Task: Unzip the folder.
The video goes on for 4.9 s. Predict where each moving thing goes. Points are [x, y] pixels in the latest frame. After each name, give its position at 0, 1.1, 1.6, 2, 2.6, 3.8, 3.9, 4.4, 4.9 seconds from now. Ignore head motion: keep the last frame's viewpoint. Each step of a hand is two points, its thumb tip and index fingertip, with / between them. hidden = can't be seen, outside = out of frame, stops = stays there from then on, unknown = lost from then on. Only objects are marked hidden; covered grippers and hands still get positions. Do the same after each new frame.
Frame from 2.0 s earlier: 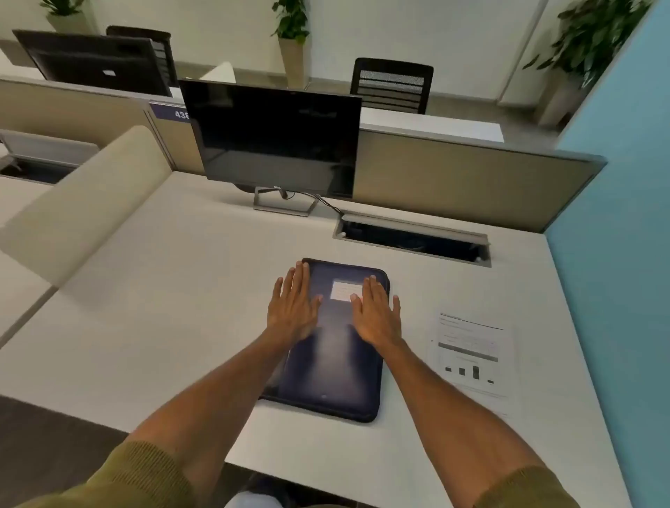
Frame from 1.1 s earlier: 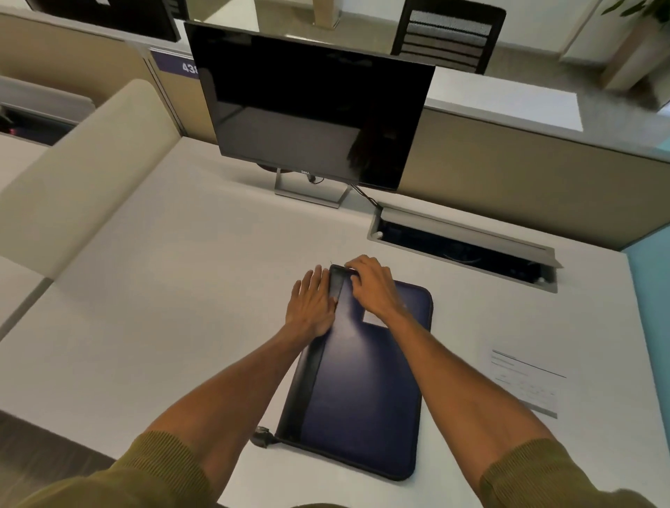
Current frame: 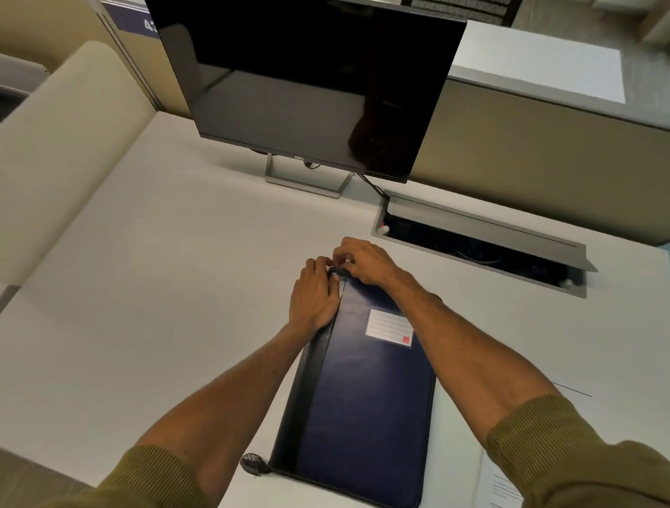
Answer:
left hand: [332, 274]/[331, 268] [325, 273]/[326, 268] [352, 280]/[354, 264] [426, 295]/[419, 286] [423, 292]/[419, 283] [424, 358]/[444, 338] [428, 371]/[445, 357] [408, 423]/[442, 403] [408, 420]/[441, 406]
right hand: [343, 265]/[337, 268] [407, 280]/[402, 285] [446, 297]/[442, 298] [442, 294]/[439, 294] [448, 337]/[444, 337] [436, 434]/[434, 433] [438, 434]/[434, 433] [436, 431]/[437, 432] [427, 503]/[428, 503]

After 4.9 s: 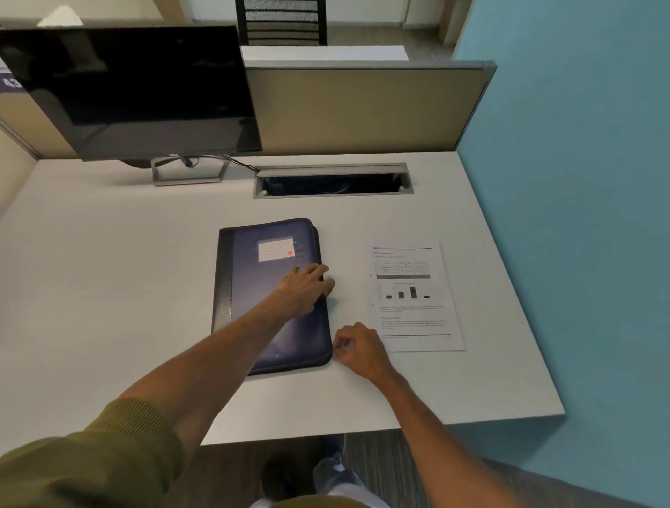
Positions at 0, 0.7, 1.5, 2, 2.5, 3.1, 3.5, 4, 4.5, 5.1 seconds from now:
navy blue zippered folder: [271, 295] [269, 296] [268, 295] [269, 297] [270, 297] [270, 298] [268, 298] [267, 298] [266, 290] [241, 303]
left hand: [308, 302]/[328, 283] [303, 351]/[303, 344] [323, 373]/[317, 372] [303, 377]/[301, 382] [245, 387]/[245, 390] [219, 395]/[217, 397] [186, 404]/[181, 407] [183, 396]/[176, 392] [233, 387]/[213, 345] [187, 362]/[175, 336]
right hand: [336, 349]/[337, 349] [326, 366]/[328, 363] [325, 363]/[326, 369] [325, 346]/[331, 354] [326, 345]/[331, 350] [327, 346]/[330, 353] [327, 343]/[329, 349] [325, 346]/[325, 356] [306, 320]/[305, 342] [175, 306]/[178, 326]

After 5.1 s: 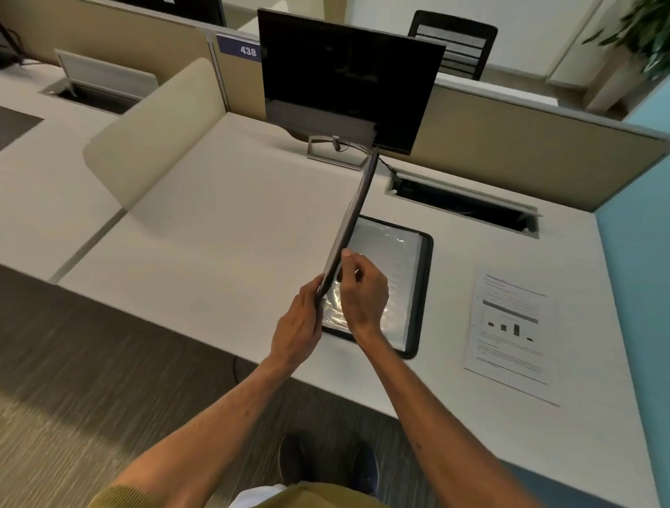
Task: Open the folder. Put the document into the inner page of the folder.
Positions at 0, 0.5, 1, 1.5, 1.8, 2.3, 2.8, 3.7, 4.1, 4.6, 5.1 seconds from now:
navy blue zippered folder: [366, 274] [333, 268] [325, 265] stops
printed paper document: [512, 331] [512, 331] [512, 331] [512, 331] [512, 331] [512, 331] [512, 331] [506, 333] [505, 311] [548, 250] [522, 263]
left hand: [322, 303]/[320, 278] [275, 284]/[270, 273] [250, 289]/[241, 285] [256, 289]/[260, 299] [282, 288]/[282, 319] [369, 301]/[371, 289] [457, 309]/[455, 295] [482, 303]/[467, 295] [489, 285]/[474, 279] [526, 238]/[525, 225] [503, 257]/[499, 250]
right hand: [350, 251]/[339, 269] [321, 329]/[332, 300] [331, 328]/[337, 297] [332, 326]/[337, 297] [335, 327]/[344, 298] [385, 332]/[398, 309] [479, 334]/[490, 316] [544, 332]/[548, 332] [547, 308]/[547, 303] [582, 259]/[587, 251] [552, 281]/[554, 272]

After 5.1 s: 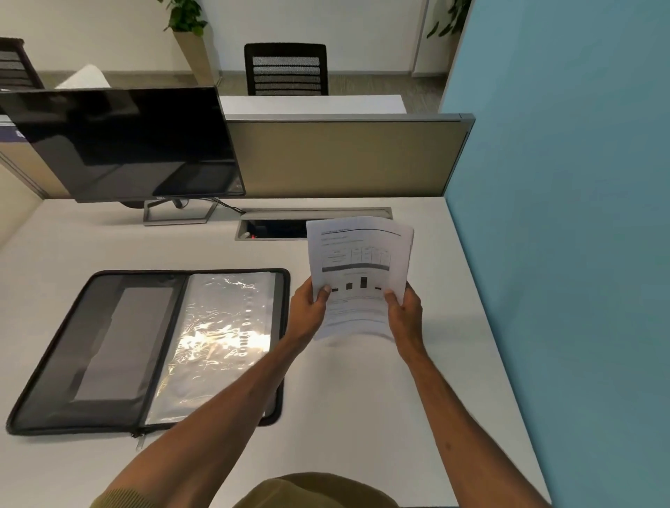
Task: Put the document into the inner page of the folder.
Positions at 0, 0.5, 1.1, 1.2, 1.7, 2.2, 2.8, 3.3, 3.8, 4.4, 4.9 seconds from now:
printed paper document: [358, 281] [329, 302] [297, 302] [299, 304] [311, 312] [278, 322] [282, 306] [325, 291] [317, 292] [309, 267] [277, 219]
left hand: [331, 285]/[331, 276] [261, 323]/[251, 305] [243, 342]/[238, 317] [237, 352]/[240, 323] [185, 310]/[186, 319] [74, 346]/[77, 342] [168, 323]/[171, 299] [228, 301]/[220, 273] [224, 305]/[218, 273] [209, 288]/[210, 278] [220, 292]/[227, 280]
right hand: [388, 291]/[392, 279] [357, 295]/[353, 294] [319, 300]/[318, 299] [321, 302]/[319, 300] [328, 317]/[329, 312] [298, 322]/[296, 318] [303, 302]/[302, 300] [345, 292]/[343, 289] [337, 292]/[334, 289] [327, 268]/[325, 265] [297, 225]/[295, 223]

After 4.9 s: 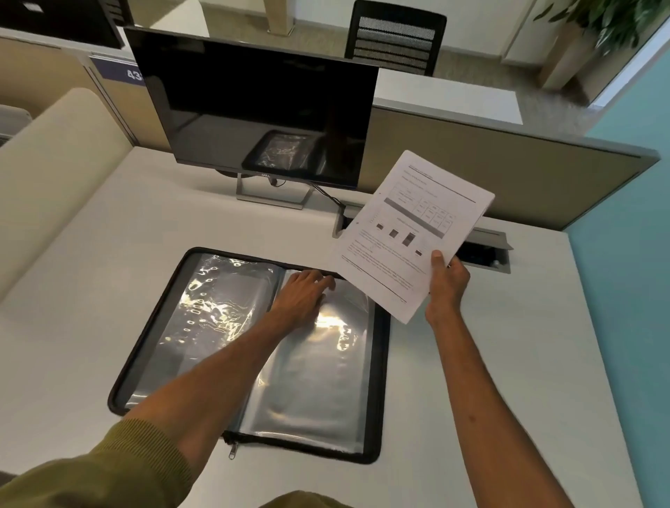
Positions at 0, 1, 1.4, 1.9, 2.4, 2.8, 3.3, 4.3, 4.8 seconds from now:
printed paper document: [406, 236] [345, 198] [345, 211] [347, 222] [345, 230] [340, 236] [331, 242] [331, 281] [327, 292]
left hand: [321, 299]/[330, 288] [314, 309]/[336, 281] [318, 293]/[326, 282] [312, 286]/[320, 277] [301, 279]/[303, 270] [298, 269]/[297, 264] [323, 276]/[322, 273] stops
right hand: [436, 253]/[431, 248] [371, 221]/[365, 222] [373, 231]/[371, 229] [374, 236]/[373, 234] [372, 238]/[370, 238] [367, 241]/[366, 239] [358, 238]/[357, 237] [359, 250]/[357, 252] [353, 240]/[350, 232]

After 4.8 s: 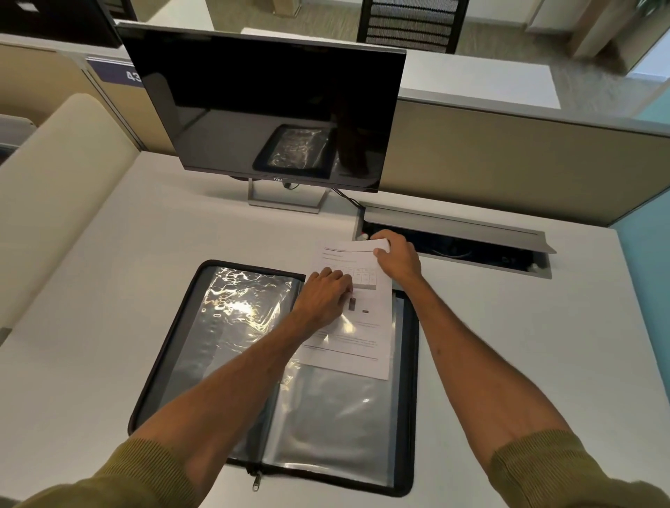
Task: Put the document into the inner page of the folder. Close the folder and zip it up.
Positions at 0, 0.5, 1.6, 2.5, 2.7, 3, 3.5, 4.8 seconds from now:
navy blue zippered folder: [282, 369] [281, 369] [281, 369] [277, 376] [277, 376] [274, 378] [269, 392] [353, 431]
printed paper document: [350, 309] [340, 348] [335, 384] [356, 358] stops
left hand: [347, 290]/[345, 287] [349, 293]/[349, 287] [347, 293]/[347, 288] [243, 338]/[237, 310] [200, 358]/[185, 336] [188, 368]/[161, 349] [177, 370]/[142, 352] [348, 404]/[350, 362]
right hand: [377, 250]/[373, 240] [371, 277]/[368, 277] [363, 299]/[361, 298] [320, 339]/[313, 319] [292, 348]/[285, 332] [267, 368]/[262, 355] [254, 390]/[256, 365] [379, 401]/[379, 394]

